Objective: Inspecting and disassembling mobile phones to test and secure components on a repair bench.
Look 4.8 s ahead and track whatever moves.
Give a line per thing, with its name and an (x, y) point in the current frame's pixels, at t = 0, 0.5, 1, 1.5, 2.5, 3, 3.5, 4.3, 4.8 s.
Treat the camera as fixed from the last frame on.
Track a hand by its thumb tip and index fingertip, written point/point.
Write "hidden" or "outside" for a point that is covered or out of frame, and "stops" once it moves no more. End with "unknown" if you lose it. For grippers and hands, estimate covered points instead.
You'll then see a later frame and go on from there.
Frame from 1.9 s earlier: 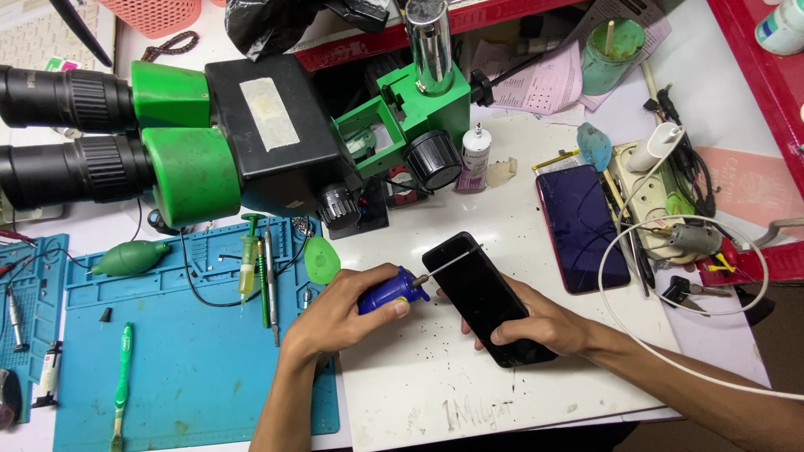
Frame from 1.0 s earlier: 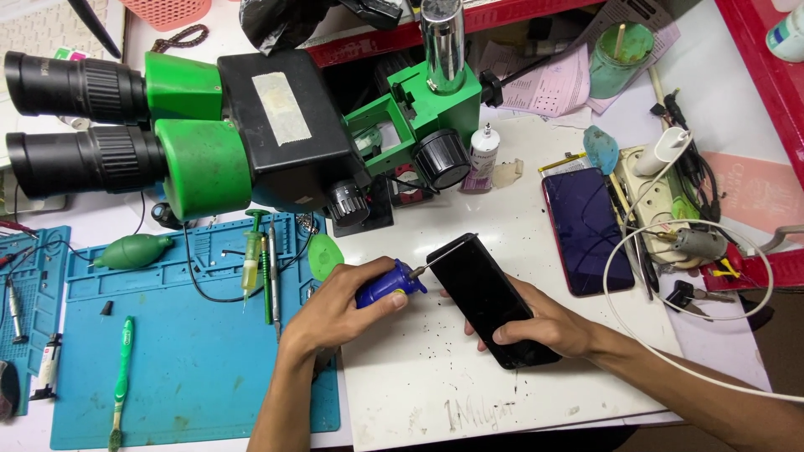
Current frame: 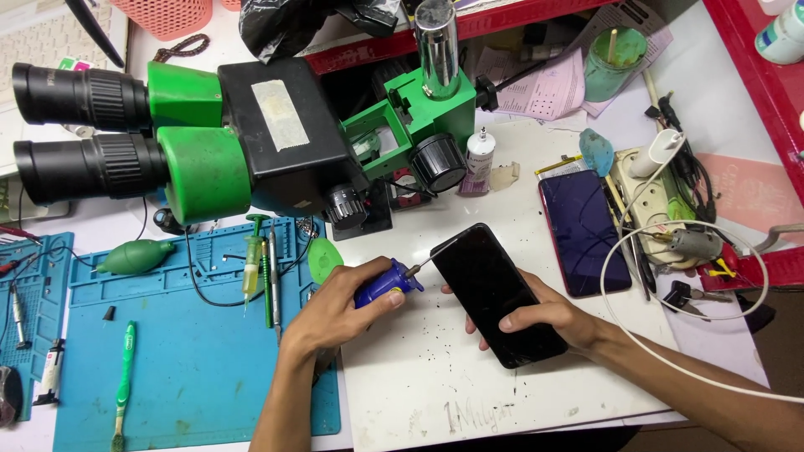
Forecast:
black smartphone: (499, 295) (501, 295) (504, 291) (505, 283) (491, 284) (484, 284) (481, 283) stops
blue rotary glue remover tool: (387, 284) (385, 282) (382, 278) (394, 290) (426, 315) (423, 310) (424, 312) (425, 317) (420, 313)
left hand: (401, 291)/(396, 284) (397, 291)/(393, 283) (394, 288)/(391, 282) (410, 301)/(408, 292) (445, 330)/(435, 322) (441, 323)/(434, 316) (444, 326)/(434, 319) (445, 334)/(438, 322) (439, 327)/(428, 320)
right hand: (499, 329)/(456, 287) (502, 328)/(461, 288) (511, 323)/(466, 282) (522, 319)/(467, 271) (508, 336)/(462, 254) stops

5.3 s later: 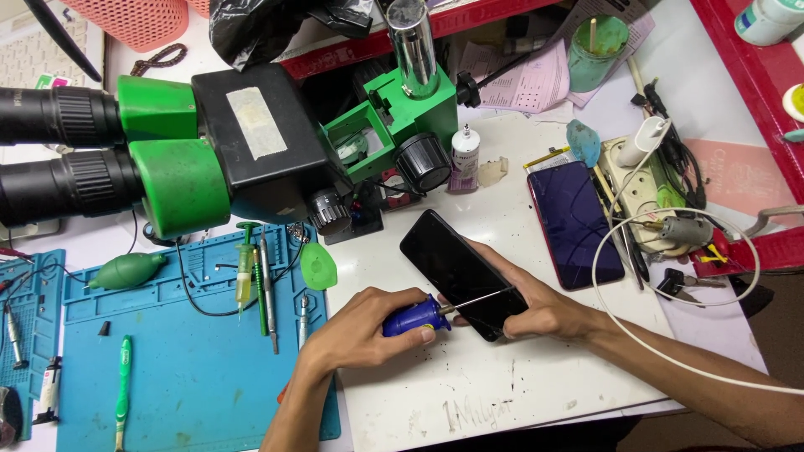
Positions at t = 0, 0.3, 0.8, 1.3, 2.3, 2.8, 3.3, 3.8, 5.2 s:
black smartphone: (464, 275) (461, 274) (454, 275) (446, 272) (473, 312) (512, 317) (514, 312) (512, 311) (521, 290)
blue rotary glue remover tool: (415, 316) (408, 313) (409, 314) (398, 305) (384, 310) (387, 311) (388, 313) (384, 307) (428, 324)
left hand: (433, 333)/(428, 321) (428, 325)/(416, 321) (428, 327)/(425, 313) (413, 320)/(413, 305) (401, 325)/(397, 319) (404, 329)/(397, 319) (404, 330)/(401, 320) (403, 324)/(396, 316) (441, 339)/(443, 329)
right hand: (502, 331)/(448, 240) (497, 331)/(451, 244) (492, 324)/(448, 237) (501, 320)/(458, 235) (491, 258)/(481, 229) (490, 257)/(481, 250) (492, 255)/(482, 247) (493, 256)/(484, 247) (510, 294)/(514, 254)

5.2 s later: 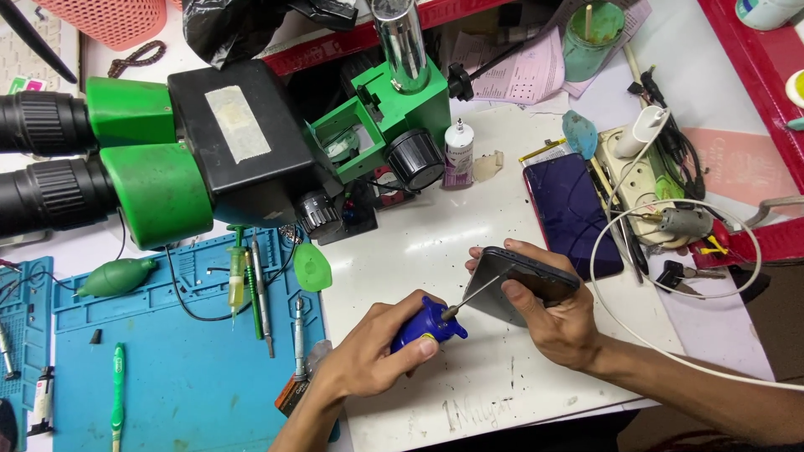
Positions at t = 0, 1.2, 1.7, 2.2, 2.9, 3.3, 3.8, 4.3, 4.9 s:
black smartphone: (519, 288) (517, 290) (518, 288) (518, 285) (515, 291) (507, 292) (499, 295) (497, 315) (498, 317)
blue rotary glue remover tool: (425, 325) (425, 328) (416, 318) (412, 313) (415, 322) (441, 340) (447, 343) (411, 315) (399, 311)
left hand: (437, 341)/(440, 330) (437, 340)/(447, 326) (427, 333)/(433, 320) (422, 326)/(423, 320) (426, 336)/(435, 320) (455, 358)/(445, 346) (462, 362)/(466, 335) (428, 326)/(416, 317) (420, 321)/(401, 318)
right hand: (507, 292)/(511, 251) (503, 297)/(509, 254) (505, 293)/(510, 249) (505, 290)/(511, 244) (502, 298)/(504, 256) (494, 301)/(495, 250) (488, 302)/(486, 241) (469, 299)/(447, 263) (468, 301)/(449, 275)

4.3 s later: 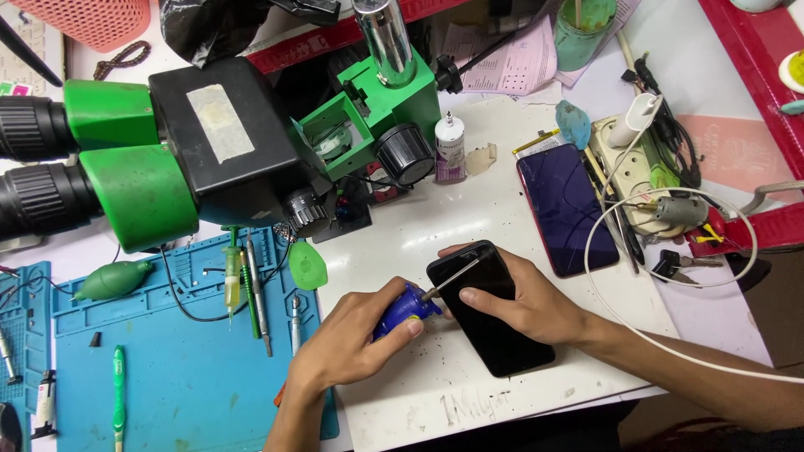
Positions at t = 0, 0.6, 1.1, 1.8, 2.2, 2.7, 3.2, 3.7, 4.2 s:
right hand: (462, 294)/(441, 258) (462, 295)/(443, 269) (460, 298)/(441, 269) (458, 298)/(435, 258) (458, 298)/(435, 257) (457, 297)/(436, 257) (458, 300)/(434, 257) (458, 299)/(436, 257) (486, 323)/(439, 239)

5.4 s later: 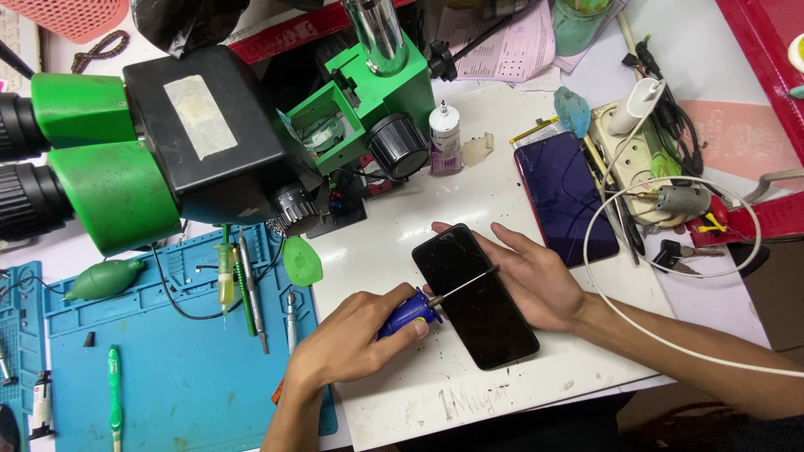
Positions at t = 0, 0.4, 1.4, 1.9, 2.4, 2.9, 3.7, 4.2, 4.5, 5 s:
blue rotary glue remover tool: (408, 314) (402, 309) (405, 316) (418, 333) (411, 327) (418, 336) (423, 344) (432, 356) (430, 352) (368, 309)
left hand: (426, 325)/(415, 317) (421, 319)/(405, 314) (423, 328)/(405, 323) (438, 345)/(418, 341) (432, 338)/(417, 331) (436, 347)/(425, 337) (442, 360)/(427, 349) (453, 370)/(439, 357) (450, 368)/(436, 353) (385, 318)/(383, 317)
right hand: (493, 226)/(431, 230) (493, 224)/(431, 234) (498, 217)/(432, 236) (500, 218)/(435, 234) (499, 218)/(436, 233) (497, 219)/(436, 233) (492, 222)/(433, 235) (491, 223)/(433, 233) (492, 224)/(438, 232) (472, 278)/(444, 232)

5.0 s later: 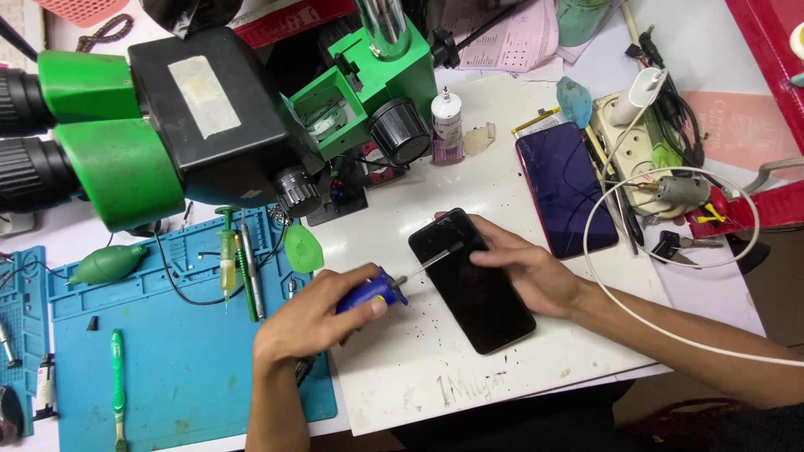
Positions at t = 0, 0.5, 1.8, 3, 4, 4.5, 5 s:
black smartphone: (472, 281) (481, 273) (471, 281) (465, 248) (419, 305) (435, 314) (436, 265)
blue rotary glue remover tool: (369, 294) (324, 261) (284, 251) stops
left hand: (386, 304)/(384, 304) (349, 267)/(326, 248) (403, 264)/(396, 212) (400, 252)/(404, 253) (390, 242)/(394, 246) (410, 255)/(414, 260) (394, 246)/(387, 216)
right hand: (472, 266)/(445, 221) (473, 232)/(451, 211) (467, 283)/(454, 217) (494, 251)/(475, 213) (453, 304)/(425, 288) (453, 301)/(441, 291) (465, 266)/(451, 244)

